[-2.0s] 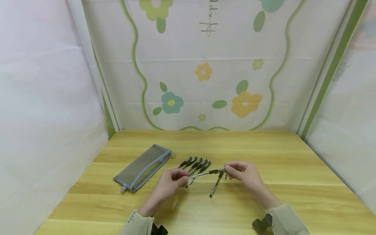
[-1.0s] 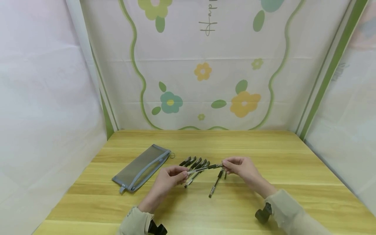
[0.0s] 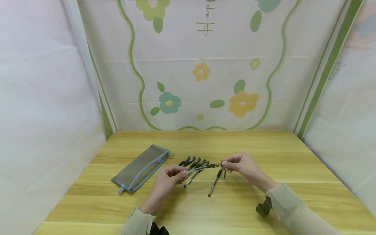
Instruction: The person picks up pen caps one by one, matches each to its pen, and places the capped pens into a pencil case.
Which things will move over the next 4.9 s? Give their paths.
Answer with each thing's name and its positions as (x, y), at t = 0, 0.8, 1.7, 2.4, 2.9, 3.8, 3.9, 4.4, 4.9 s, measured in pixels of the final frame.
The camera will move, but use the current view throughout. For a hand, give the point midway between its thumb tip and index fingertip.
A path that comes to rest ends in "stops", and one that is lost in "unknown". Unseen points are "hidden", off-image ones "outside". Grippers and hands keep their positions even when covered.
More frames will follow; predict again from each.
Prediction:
left hand: (187, 174) (187, 174) (186, 175) (186, 175) (186, 175) (193, 182) (192, 183) (196, 185) (196, 185)

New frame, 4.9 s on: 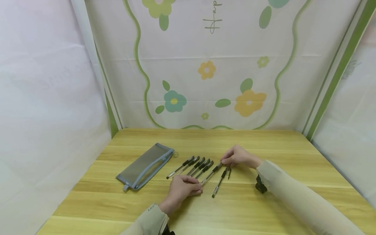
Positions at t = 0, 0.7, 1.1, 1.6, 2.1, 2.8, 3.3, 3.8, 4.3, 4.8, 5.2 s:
left hand: (200, 186) (201, 187) (201, 185) (204, 184) (207, 185) (211, 185) (217, 189) (217, 193) (215, 194) (214, 193) (212, 187)
right hand: (223, 163) (222, 165) (222, 165) (228, 161) (239, 159) (241, 164) (242, 168) stops

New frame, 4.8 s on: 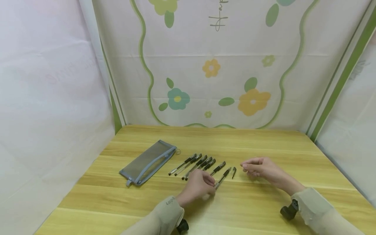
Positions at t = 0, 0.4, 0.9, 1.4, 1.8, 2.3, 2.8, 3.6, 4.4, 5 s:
black gel pen: (223, 179) (220, 174) (217, 170) (213, 170) (214, 169) (209, 166) (209, 165) (207, 164) (207, 165) (211, 173)
pen cap with black clip: (234, 172) (234, 172) (234, 172) (234, 172) (234, 172) (234, 171) (233, 172) (239, 159) (240, 162) (236, 166)
left hand: (216, 191) (213, 185) (208, 182) (204, 181) (203, 181) (199, 179) (199, 179) (198, 177) (197, 179) (199, 183)
right hand: (244, 168) (246, 168) (245, 165) (244, 167) (242, 168) (236, 170) (236, 173) (243, 158) (245, 162) (241, 165)

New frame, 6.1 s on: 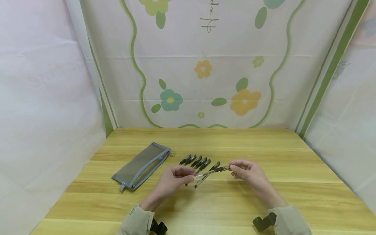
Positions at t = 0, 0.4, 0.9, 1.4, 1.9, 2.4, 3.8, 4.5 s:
left hand: (194, 177) (188, 167) (189, 170) (191, 172) (190, 171) (189, 171) (190, 172) (193, 172)

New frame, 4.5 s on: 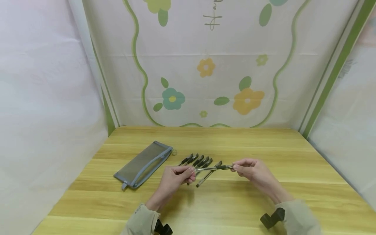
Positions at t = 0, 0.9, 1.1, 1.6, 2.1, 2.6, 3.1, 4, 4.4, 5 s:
black gel pen: (214, 168) (224, 171) (224, 171) (224, 175) (225, 176) stops
left hand: (195, 172) (213, 187) (214, 189) (217, 193) (218, 195) (218, 194) (200, 171) (153, 159) (149, 161) (149, 164)
right hand: (234, 168) (236, 162) (236, 163) (234, 163) (233, 164) (233, 164) (234, 160) (236, 155) (237, 156) (234, 157)

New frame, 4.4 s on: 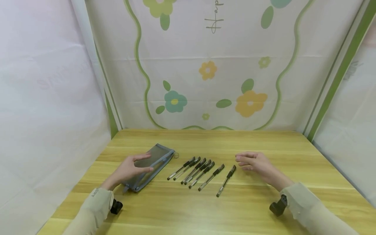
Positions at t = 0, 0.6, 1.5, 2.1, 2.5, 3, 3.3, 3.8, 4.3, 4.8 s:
black gel pen: (182, 168) (182, 168) (182, 168) (182, 168) (182, 168) (182, 168) (175, 167) (177, 166) (177, 168) (172, 169)
right hand: (239, 159) (236, 160) (235, 161) (226, 161) (213, 160) (197, 155) (195, 153) (188, 152) (183, 158) (180, 161)

